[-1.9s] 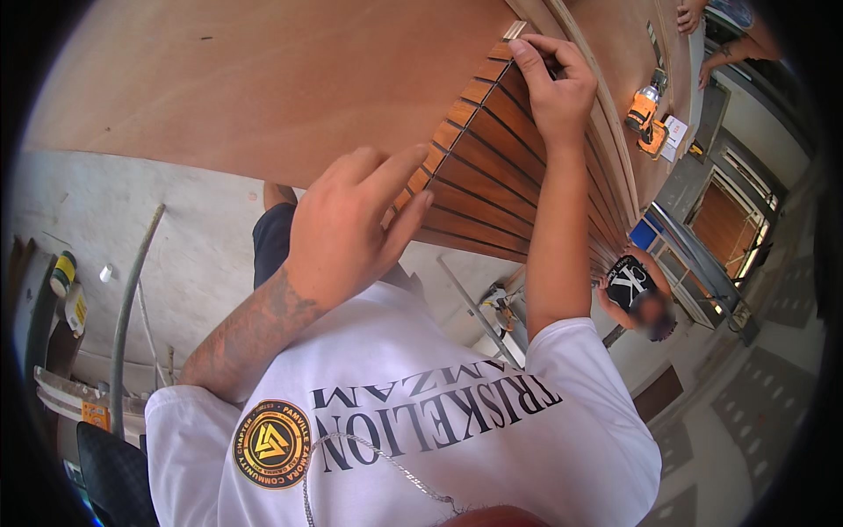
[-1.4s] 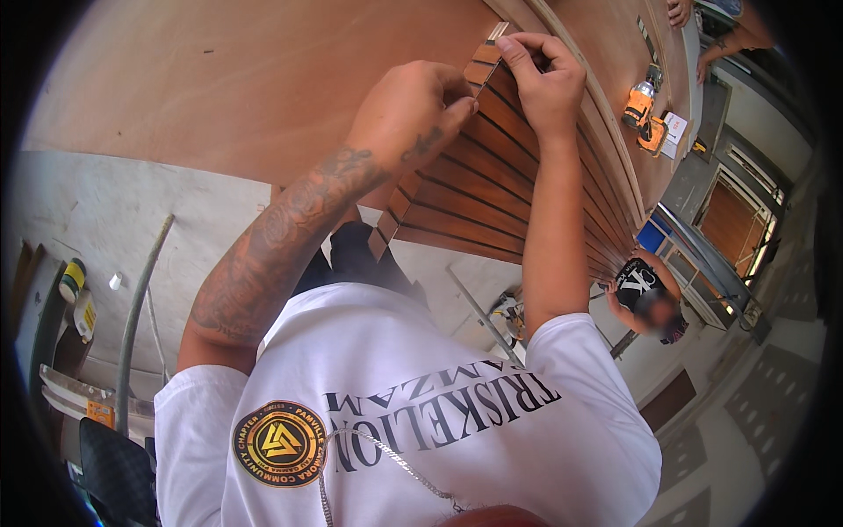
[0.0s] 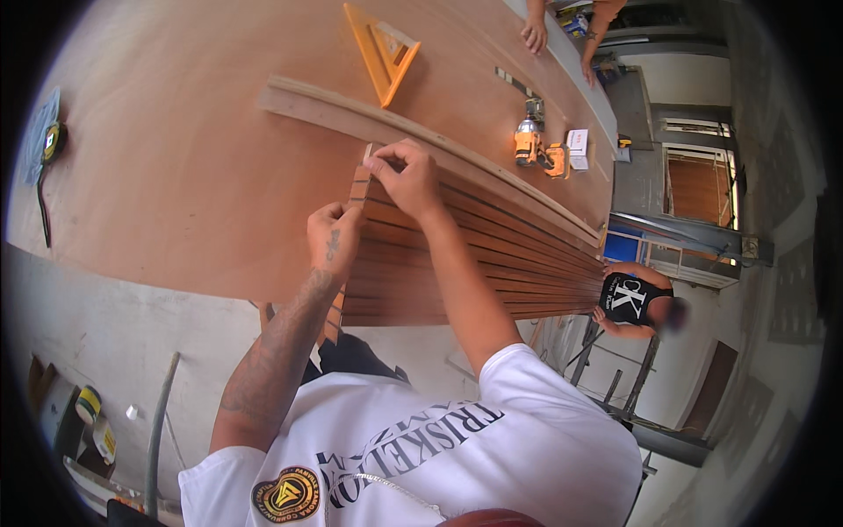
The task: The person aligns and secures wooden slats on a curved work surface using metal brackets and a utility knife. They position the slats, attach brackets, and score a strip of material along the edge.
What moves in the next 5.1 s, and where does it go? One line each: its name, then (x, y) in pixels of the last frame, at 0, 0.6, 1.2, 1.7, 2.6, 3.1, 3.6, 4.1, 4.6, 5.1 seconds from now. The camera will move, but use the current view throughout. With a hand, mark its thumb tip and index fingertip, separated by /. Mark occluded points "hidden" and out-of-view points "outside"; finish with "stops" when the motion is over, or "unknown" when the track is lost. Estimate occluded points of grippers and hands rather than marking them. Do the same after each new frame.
long brown slatted wood panel: (477, 261) (438, 263) (437, 265) (432, 266) (424, 262) (421, 264) (424, 272) (419, 266) (414, 256) (409, 253)
narrow slatted trim strip with black backing: (348, 250) (353, 246) (357, 244) (354, 239) (361, 236) (370, 244) (363, 249) (357, 271) (360, 263) (364, 245)
left hand: (358, 212)/(358, 223) (353, 202)/(356, 210) (366, 208)/(372, 212) (321, 202)/(317, 192) (340, 323)/(336, 275) (345, 328)/(346, 278) (370, 256)/(353, 208) (368, 195)/(362, 177) (363, 213)/(354, 181) (348, 339)/(345, 270)
right hand: (369, 160)/(376, 158) (374, 155)/(381, 155) (376, 154)/(382, 154) (375, 158)/(381, 157) (401, 151)/(395, 153) (394, 157)/(390, 150) (388, 160)/(385, 154) (385, 163)/(384, 157) (386, 168)/(385, 160) (379, 171)/(383, 160)

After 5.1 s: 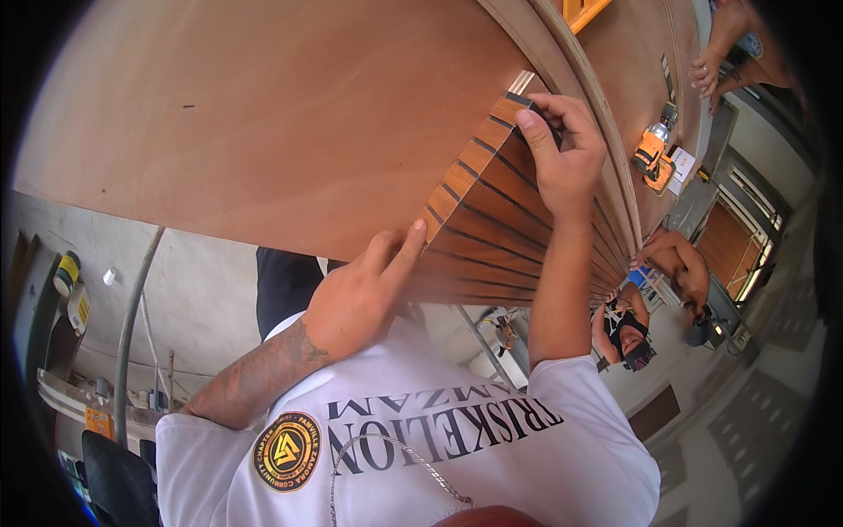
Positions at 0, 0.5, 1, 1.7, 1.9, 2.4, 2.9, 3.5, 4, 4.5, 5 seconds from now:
long brown slatted wood panel: (514, 240) (517, 239) (522, 248) (543, 232) (551, 229) (559, 225) (565, 216) (572, 223) (570, 224) (575, 229) (563, 227)
narrow slatted trim strip with black backing: (450, 191) (447, 191) (384, 127) (366, 138) stops
left hand: (387, 302)/(418, 223) (372, 297)/(403, 212) (318, 229)/(316, 154) (418, 136)/(405, 106) (434, 177)/(452, 110) (384, 244)/(440, 234) (383, 227)/(418, 210) (383, 229)/(434, 208) (384, 233)/(434, 212) (410, 237)/(447, 199) (491, 148)/(494, 93)
right hand: (522, 113)/(530, 99) (523, 114)/(529, 97) (504, 109)/(514, 93) (461, 57)/(464, 57) (457, 47)/(462, 51) (457, 40)/(460, 45) (460, 45)/(460, 48) (494, 81)/(500, 73) (515, 96)/(516, 85) (510, 96)/(516, 87) (505, 102)/(513, 93)

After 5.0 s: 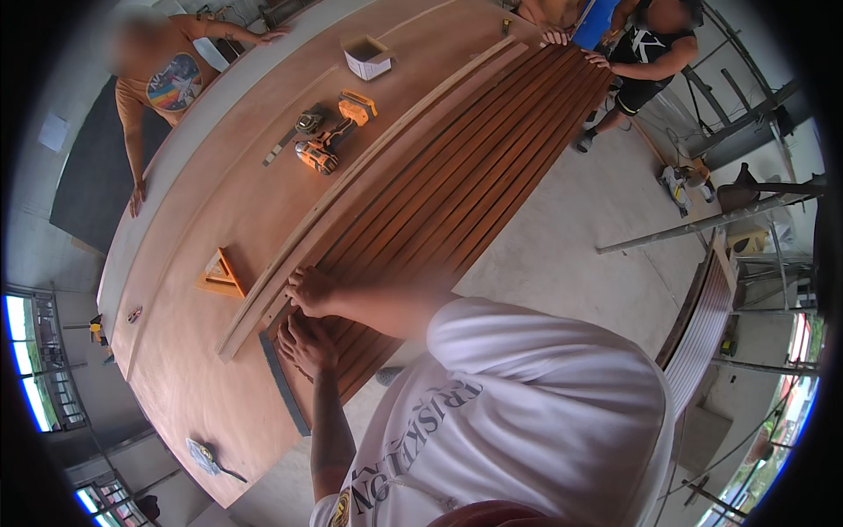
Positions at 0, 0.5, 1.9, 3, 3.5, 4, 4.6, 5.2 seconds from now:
long brown slatted wood panel: (441, 195) (447, 200) (398, 257) (430, 226) (415, 241) (403, 252) (376, 297) (367, 323)
narrow slatted trim strip with black backing: (281, 385) (281, 385) (281, 385) (281, 385) (281, 385) (287, 370) (301, 375) (320, 371)
left hand: (312, 320)/(288, 316) (302, 329)/(276, 330) (310, 333)/(303, 337) (302, 324)/(293, 320) (303, 325)/(288, 318) (300, 386)/(287, 377) (321, 383)/(307, 370) (335, 375)/(322, 358)
right hand: (295, 306)/(295, 296) (295, 307)/(296, 297) (310, 295)/(309, 290) (313, 303)/(315, 300) (304, 310)/(308, 310) (302, 309)/(307, 308) (307, 298)/(312, 296) (308, 295)/(312, 291)

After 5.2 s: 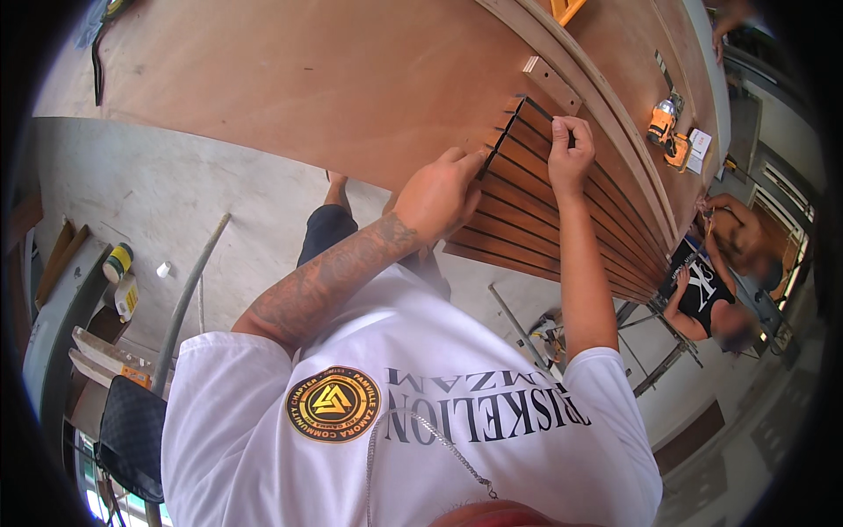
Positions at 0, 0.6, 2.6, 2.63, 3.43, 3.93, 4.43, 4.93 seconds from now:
long brown slatted wood panel: (543, 211) (540, 214) (557, 219) (557, 212) stops
left hand: (471, 187)/(484, 155) (504, 138)/(509, 120) (504, 142)/(508, 125) (504, 142)/(508, 125) (507, 138)/(508, 125) (509, 137)/(508, 114) stops
right hand: (556, 119)/(557, 122) (558, 120)/(557, 123) (532, 125)/(537, 104) stops

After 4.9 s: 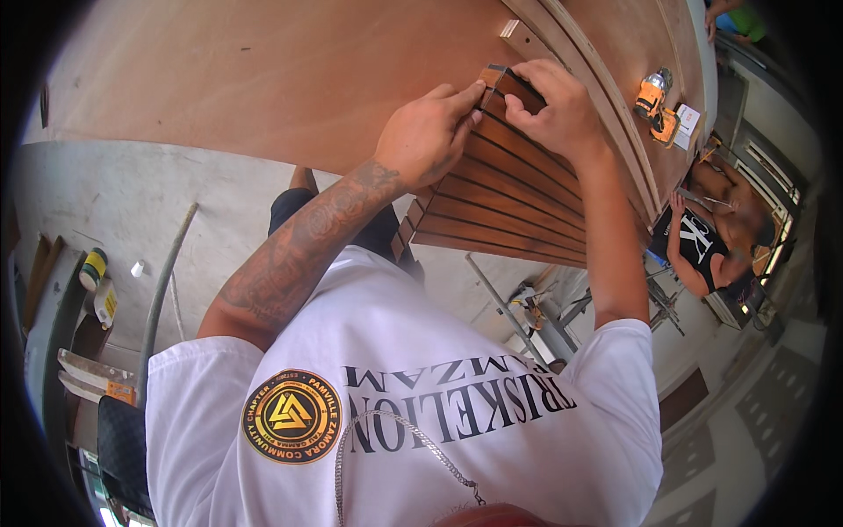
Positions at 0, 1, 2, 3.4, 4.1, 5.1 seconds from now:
long brown slatted wood panel: (537, 195) (551, 211) (560, 213) stops
narrow slatted trim strip with black backing: (445, 161) (443, 163) (429, 167) (430, 156) (405, 148) (390, 145)
left hand: (477, 116)/(481, 87) (486, 119)/(476, 87) (479, 114)/(472, 82) (464, 103)/(491, 58) (424, 71)/(449, 44) (413, 66)/(425, 25)
right hand: (511, 96)/(518, 69) (504, 78)/(507, 69) stops

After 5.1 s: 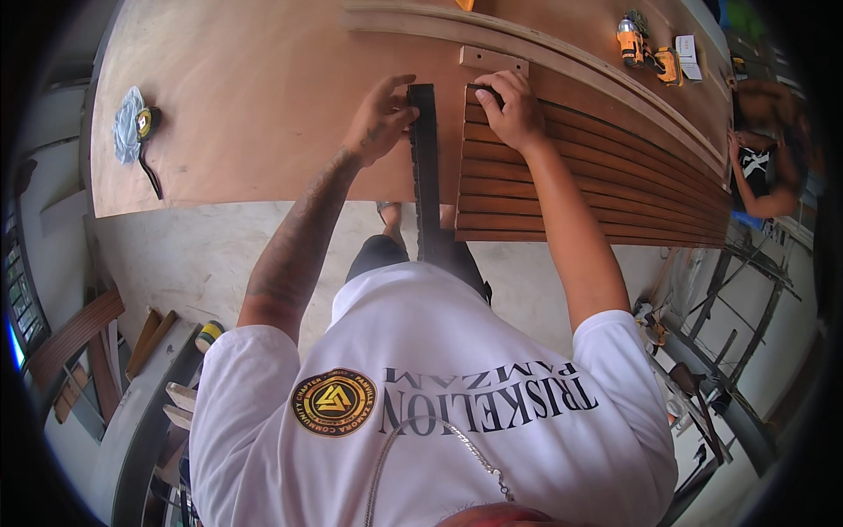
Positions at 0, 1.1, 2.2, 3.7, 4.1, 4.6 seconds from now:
long brown slatted wood panel: (586, 182) (587, 179) (618, 184) (579, 174) (588, 177) (587, 177)
narrow slatted trim strip with black backing: (425, 171) (326, 122) stops
left hand: (416, 111)/(413, 81) (446, 150)/(440, 124) (462, 133)/(450, 111) (464, 138)/(450, 111) (478, 149)/(468, 128) (360, 116)/(353, 89)

